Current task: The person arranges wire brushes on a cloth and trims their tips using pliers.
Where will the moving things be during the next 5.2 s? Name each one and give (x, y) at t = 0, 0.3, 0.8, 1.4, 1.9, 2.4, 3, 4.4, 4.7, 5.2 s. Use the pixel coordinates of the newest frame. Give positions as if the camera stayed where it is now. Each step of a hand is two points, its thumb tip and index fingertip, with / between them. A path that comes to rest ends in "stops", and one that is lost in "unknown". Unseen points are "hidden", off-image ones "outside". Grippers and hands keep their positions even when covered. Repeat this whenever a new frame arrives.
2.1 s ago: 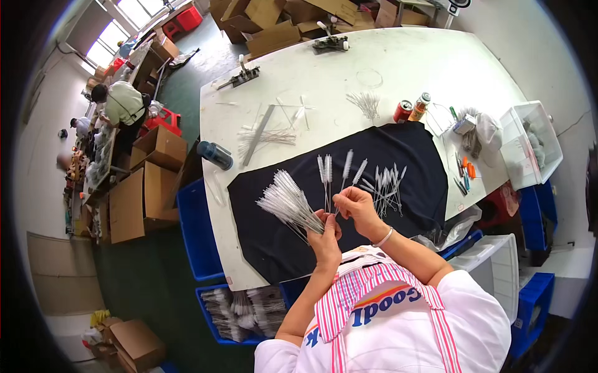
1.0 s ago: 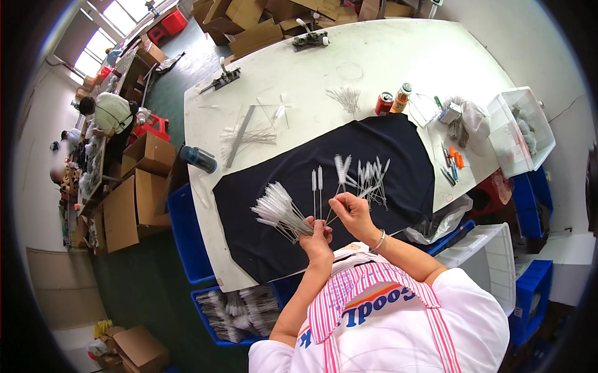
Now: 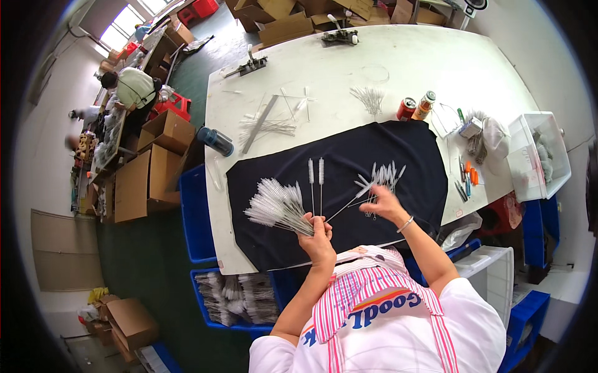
large bundle of white wire brushes: (281, 209) (294, 205) (277, 206) (279, 198) (283, 201) (290, 198) (297, 197) (283, 202) (280, 198) (278, 196)
small bunch of white wire brushes: hidden hidden hidden hidden hidden hidden hidden (359, 191) (327, 198) hidden
left hand: (318, 217)/(309, 214) (326, 221)/(324, 218) (295, 225)/(297, 215) (296, 215)/(302, 217) (302, 217)/(305, 220) (307, 215)/(309, 219) (314, 214)/(320, 218) (305, 213)/(309, 213) (298, 214)/(304, 209) (303, 212)/(309, 208)
right hand: (363, 208)/(369, 188) (324, 196)/(317, 205) (309, 201)/(317, 195) (304, 199)/(300, 202) (309, 201)/(304, 205) (326, 188)/(321, 190) (321, 203)/(317, 201) (354, 187)/(346, 194) (322, 200)/(328, 202) (302, 199)/(302, 201)

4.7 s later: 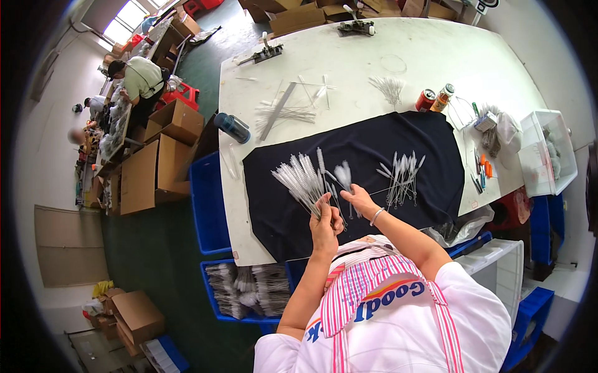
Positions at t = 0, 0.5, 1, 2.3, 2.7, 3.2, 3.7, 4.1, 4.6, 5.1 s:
large bundle of white wire brushes: (306, 185) (304, 182) (315, 178) (318, 181) (306, 182) (300, 182) (306, 176) (309, 174) (312, 169) (312, 177)
left hand: (324, 202)/(329, 196) (330, 199)/(336, 195) (338, 201)/(339, 199) (347, 206)/(347, 198) (334, 202)/(331, 197) (319, 200)/(324, 203) (308, 200)/(318, 204) (322, 196)/(320, 202) (328, 198)/(321, 200) (327, 200)/(322, 205)
right hand: (343, 189)/(349, 190) (330, 186)/(330, 188) (340, 163)/(348, 169) (340, 186)/(333, 191) (333, 187)/(327, 188) (348, 178)/(348, 186) (315, 195)/(315, 196) (324, 179)/(323, 180) (315, 190)/(318, 184) (376, 146)/(373, 149)

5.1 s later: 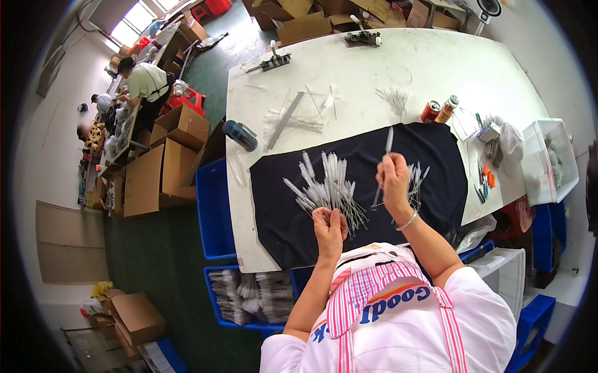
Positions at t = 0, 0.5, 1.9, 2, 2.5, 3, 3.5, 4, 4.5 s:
large bundle of white wire brushes: (323, 186) (336, 180) (315, 190) (315, 190) (322, 186) (311, 187) (354, 178) (341, 186) (327, 187)
left hand: (337, 209)/(332, 214) (348, 210)/(341, 207) (337, 210)/(337, 211) (335, 210)/(336, 212) (337, 207)/(342, 212) (326, 203)/(333, 206) (352, 208)/(353, 200) (350, 216)/(350, 205) (340, 214)/(341, 213)
right hand: (386, 157)/(383, 160) (357, 195)/(351, 190) (338, 191)/(336, 197) (334, 193)/(334, 201) (342, 194)/(340, 197) (413, 179)/(417, 178) (355, 182)/(349, 188) (346, 170)/(332, 153) (340, 204)/(341, 204)

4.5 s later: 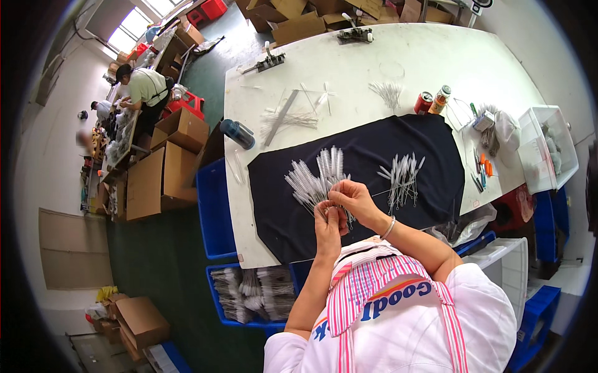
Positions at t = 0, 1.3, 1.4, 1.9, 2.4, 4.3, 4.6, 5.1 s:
large bundle of white wire brushes: (320, 180) (327, 179) (329, 177) (326, 176) (343, 172) (323, 183) (306, 199) (311, 200)
left hand: (333, 206)/(334, 205) (343, 204)/(335, 206) (343, 203)/(336, 202) (337, 203)/(333, 200) (341, 206)/(339, 203) (334, 206)/(334, 204) (309, 211)/(319, 214) (317, 213)/(314, 213)
right hand: (332, 195)/(333, 196) (354, 184)/(350, 182) (342, 189)/(341, 188) (346, 171)/(336, 182) (335, 176)/(331, 177) (350, 170)/(346, 181) (394, 189)/(396, 194) (400, 179)/(404, 176)

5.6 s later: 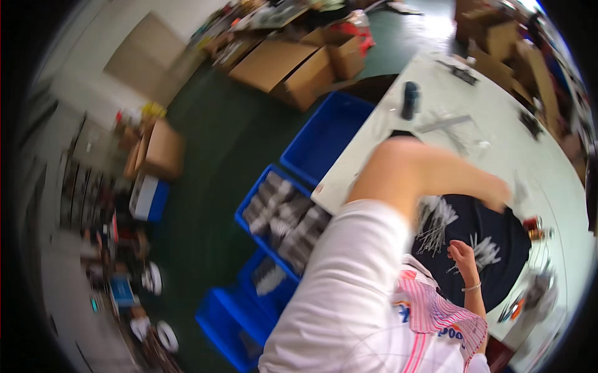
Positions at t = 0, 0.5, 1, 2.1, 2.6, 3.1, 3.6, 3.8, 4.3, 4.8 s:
black trimming pliers: hidden hidden hidden (496, 305) (496, 303) (493, 258) (515, 244) (515, 249) (525, 240) (526, 242)
single white wire brush: hidden hidden hidden hidden (450, 247) (459, 247) (479, 234) (487, 229) (489, 224) (490, 229)
left hand: (498, 213)/(497, 206) (539, 235)/(535, 228) (566, 245)/(562, 236) (435, 249)/(432, 248) (448, 251)/(444, 249) (461, 250)/(459, 248) (479, 234)/(477, 232) (487, 220)/(487, 219) (487, 214)/(486, 211) (488, 223)/(488, 217)
right hand: (450, 246)/(448, 244) (439, 266)/(437, 263) (427, 285)/(429, 284) (490, 311)/(496, 311) (490, 305)/(490, 308) (472, 268)/(475, 262) (481, 250)/(486, 245) (483, 251)/(487, 246) (490, 241)/(493, 234) (490, 241)/(489, 239)

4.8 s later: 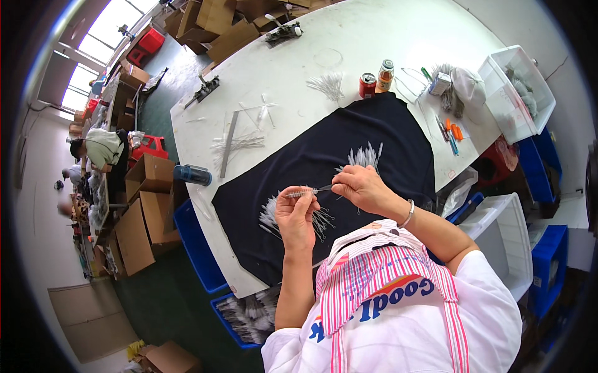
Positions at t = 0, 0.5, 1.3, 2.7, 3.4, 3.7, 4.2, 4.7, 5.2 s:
black trimming pliers: (329, 187) (333, 189) (355, 176) (381, 259) hidden hidden hidden hidden (372, 245)
single white wire brush: (317, 191) (322, 193) (338, 201) (324, 275) (303, 282) (302, 277) (282, 265) (295, 246) (337, 245)
left hand: (307, 193)/(301, 189) (314, 196)/(306, 191) (320, 198)/(315, 192) (311, 265)/(310, 264) (298, 278)/(297, 275) (298, 276)/(298, 275) (269, 267)/(270, 264) (272, 249)/(270, 244) (310, 248)/(309, 244)
right hand: (335, 191)/(336, 186) (339, 192)/(339, 190) (349, 179)/(348, 178) (377, 261)/(378, 261) (387, 314)/(389, 311) (399, 321)/(402, 319) (359, 273)/(362, 271) (334, 252)/(332, 245) (373, 242)/(366, 246)

